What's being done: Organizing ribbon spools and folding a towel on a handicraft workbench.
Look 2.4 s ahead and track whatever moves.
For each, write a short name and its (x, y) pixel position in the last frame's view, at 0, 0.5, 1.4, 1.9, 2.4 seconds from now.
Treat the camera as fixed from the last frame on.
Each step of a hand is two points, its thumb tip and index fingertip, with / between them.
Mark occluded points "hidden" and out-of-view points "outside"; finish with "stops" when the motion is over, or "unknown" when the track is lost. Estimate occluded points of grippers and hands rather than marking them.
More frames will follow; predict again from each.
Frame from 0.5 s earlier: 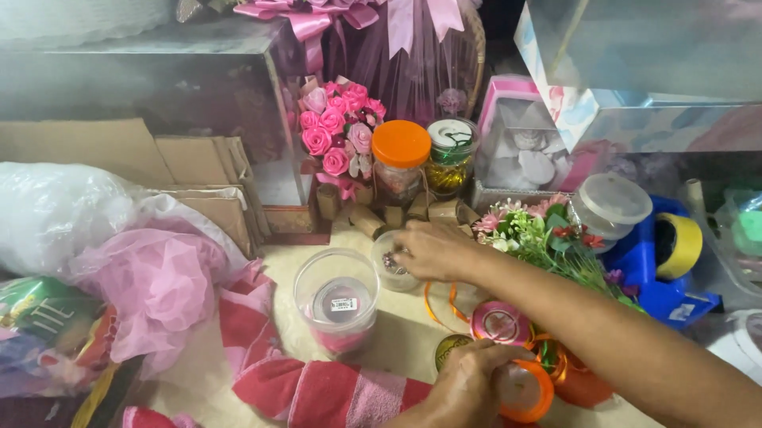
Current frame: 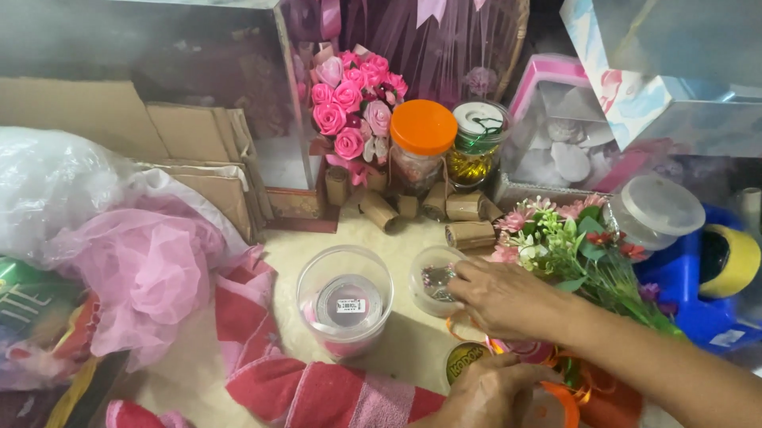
small clear plastic tub of pins: (438, 281) (454, 289) (452, 277) stops
right hand: (454, 316)/(465, 301) (481, 304)/(462, 305) (478, 288)/(469, 300) (480, 292)/(483, 300) (476, 294)/(474, 305)

